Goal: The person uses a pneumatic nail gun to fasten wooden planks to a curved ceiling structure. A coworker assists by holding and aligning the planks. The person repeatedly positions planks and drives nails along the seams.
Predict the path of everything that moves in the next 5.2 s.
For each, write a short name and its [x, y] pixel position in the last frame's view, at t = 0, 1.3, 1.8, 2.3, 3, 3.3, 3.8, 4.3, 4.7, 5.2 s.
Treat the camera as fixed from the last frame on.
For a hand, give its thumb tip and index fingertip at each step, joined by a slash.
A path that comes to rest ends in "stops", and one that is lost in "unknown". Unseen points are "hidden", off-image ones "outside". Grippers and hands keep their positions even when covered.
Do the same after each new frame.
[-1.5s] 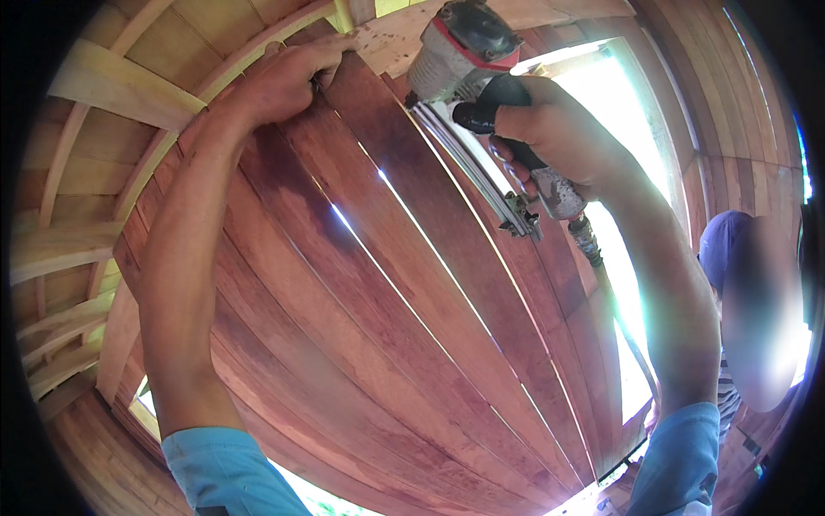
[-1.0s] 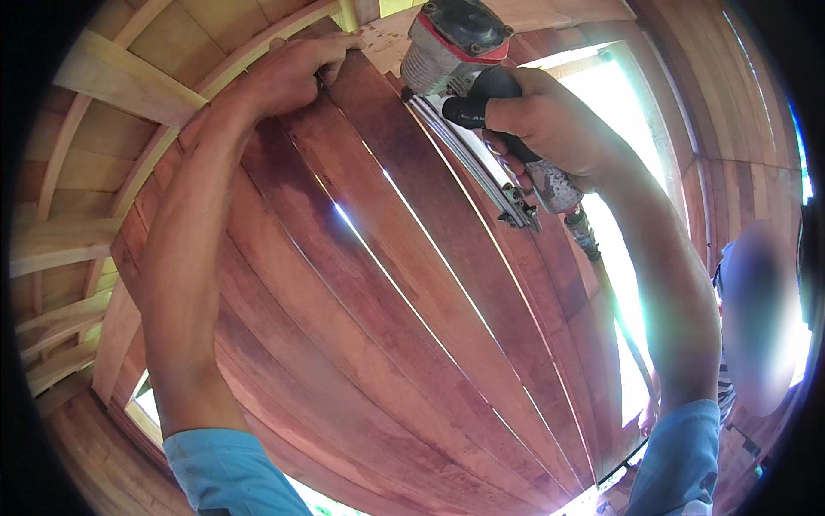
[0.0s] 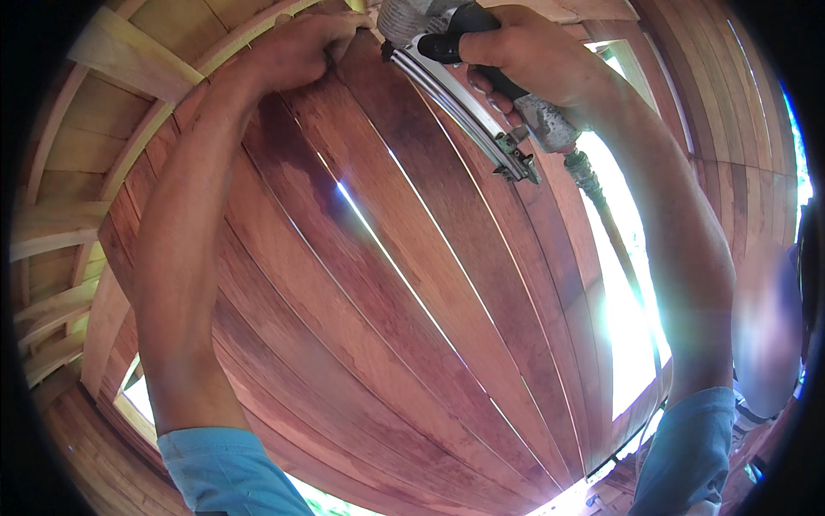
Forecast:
pneumatic nail gun: [458, 54] [454, 51] [430, 65] [426, 72] [654, 226] [648, 354] [616, 431] [590, 455] [575, 461] [584, 469]
left hand: [311, 51]/[367, 32] [310, 55]/[331, 54] [314, 52]/[349, 36] [321, 57]/[346, 42] [318, 60]/[335, 55] [316, 68]/[329, 60] [323, 54]/[332, 50] [341, 66]/[348, 57] [354, 53]/[362, 45] [546, 269]/[545, 261]
right hand: [453, 50]/[467, 69] [433, 45]/[458, 67] [404, 58]/[441, 86] [404, 62]/[445, 87] [669, 269]/[637, 253] [639, 382]/[636, 347] [602, 458]/[607, 437] [577, 477]/[577, 468] [562, 482]/[565, 475] [569, 488]/[575, 486]

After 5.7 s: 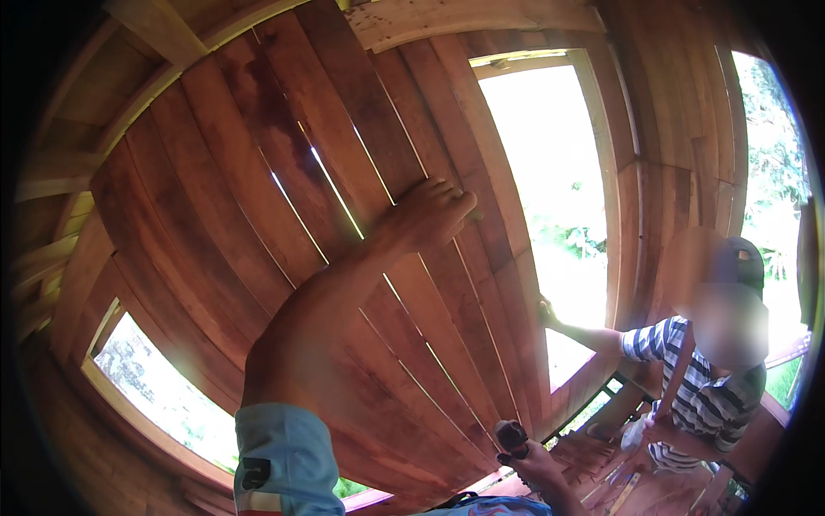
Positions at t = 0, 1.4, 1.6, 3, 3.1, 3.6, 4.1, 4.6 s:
pneumatic nail gun: [512, 441] [506, 489] [518, 490] [559, 496] [565, 499] hidden hidden hidden
left hand: [457, 216]/[461, 207] [235, 416]/[232, 406] [247, 418]/[247, 407] [300, 416]/[294, 399] [316, 425]/[312, 411] [362, 418]/[361, 417] stops
right hand: [499, 459]/[506, 455] [501, 508]/[505, 498] [513, 508]/[516, 507] [554, 510]/[558, 506] [566, 511]/[566, 506] [546, 499]/[549, 489] stops

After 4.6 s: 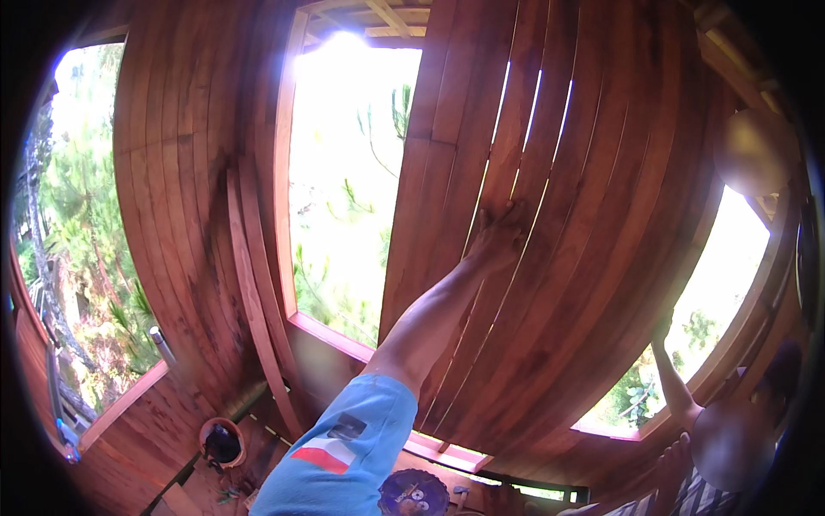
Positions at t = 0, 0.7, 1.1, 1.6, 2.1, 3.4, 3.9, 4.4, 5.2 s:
pneumatic nail gun: hidden outside outside outside outside hidden outside outside [546, 477]
left hand: [521, 239]/[514, 242] [514, 238]/[517, 236] [510, 230]/[512, 223] [513, 234]/[514, 226] [531, 235]/[531, 226] [541, 232]/[541, 219] unknown
right hand: [483, 496]/[496, 492] outside outside outside outside outside outside outside [533, 485]/[533, 486]

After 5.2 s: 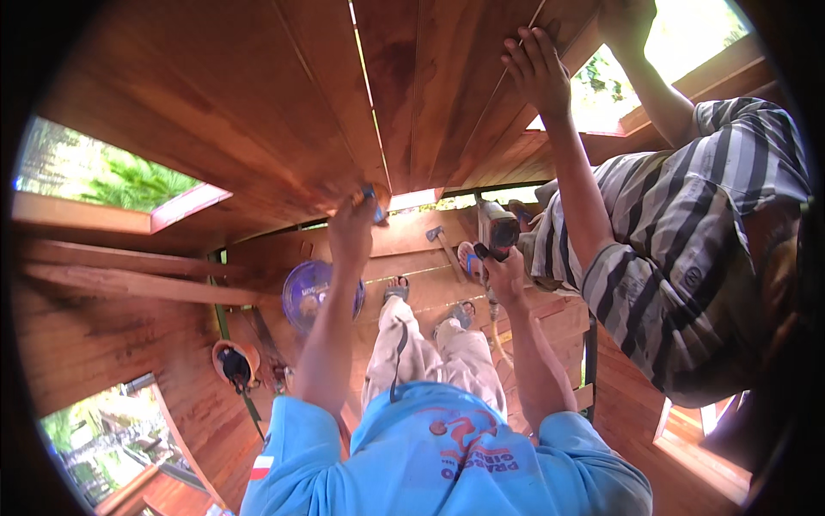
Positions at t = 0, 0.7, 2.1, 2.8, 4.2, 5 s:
pneumatic nail gun: [495, 235] [470, 213] [465, 222] [470, 225] [463, 226] [475, 201]
small utility knife: [375, 204] [424, 198] [438, 176] stops
left hand: [371, 198]/[373, 196] [430, 202]/[422, 204] [442, 180]/[437, 178] stops
right hand: [480, 252]/[482, 250] [461, 217]/[462, 218] [455, 225]/[456, 226] [459, 227]/[459, 230] [455, 228]/[455, 229] [464, 206]/[465, 206]

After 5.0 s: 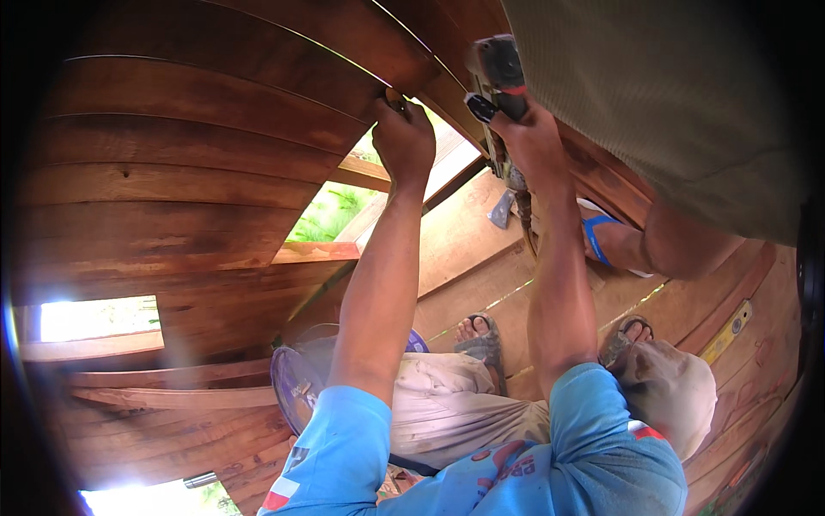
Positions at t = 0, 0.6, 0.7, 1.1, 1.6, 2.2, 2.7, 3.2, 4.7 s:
pneumatic nail gun: [496, 90] [465, 78] [467, 79] [470, 99] [458, 107] [463, 135] [463, 146] [462, 138] [458, 149]
small utility knife: [396, 101] [403, 109] [404, 108] [395, 104] [387, 103] [390, 102] [378, 98] hidden hidden
left hand: [411, 106]/[401, 109] [393, 81]/[402, 99] [393, 80]/[402, 96] [390, 80]/[392, 97] [377, 75]/[383, 94] [376, 75]/[377, 93] [364, 72]/[350, 84] [368, 69]/[355, 83] [363, 67]/[346, 81]
right hand: [479, 116]/[487, 117] [446, 106]/[454, 106] [450, 108]/[455, 107] [451, 114]/[460, 133] [440, 112]/[445, 117] [450, 112]/[452, 118] [445, 112]/[448, 118] [454, 101]/[456, 107] [454, 98]/[457, 103]

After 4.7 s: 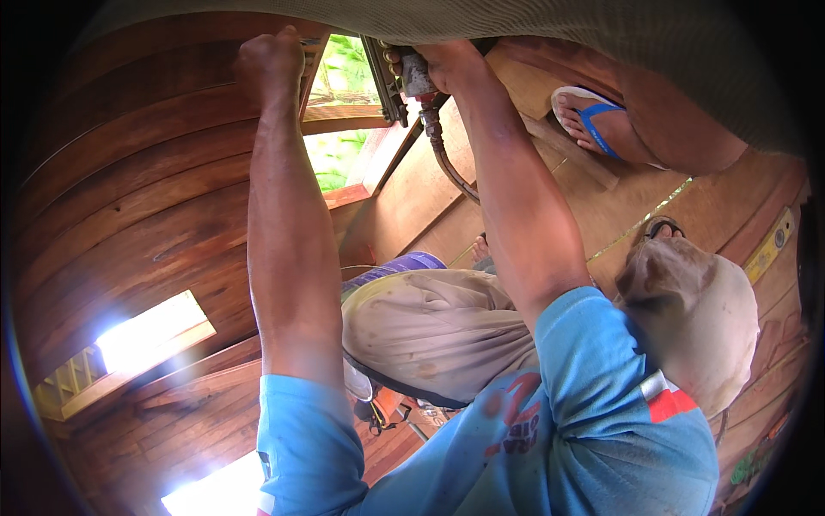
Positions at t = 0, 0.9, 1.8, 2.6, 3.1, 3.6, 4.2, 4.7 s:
pneumatic nail gun: [397, 67] [387, 50] [381, 16] [392, 13] [428, 52] [401, 9] outside [406, 13]
right hand: [371, 22]/[381, 24] [356, 23]/[362, 29] [367, 44]/[370, 47] [377, 27]/[384, 21] [421, 74]/[426, 80] [389, 27]/[400, 39] [392, 25]/[394, 32] [400, 46]/[396, 45]

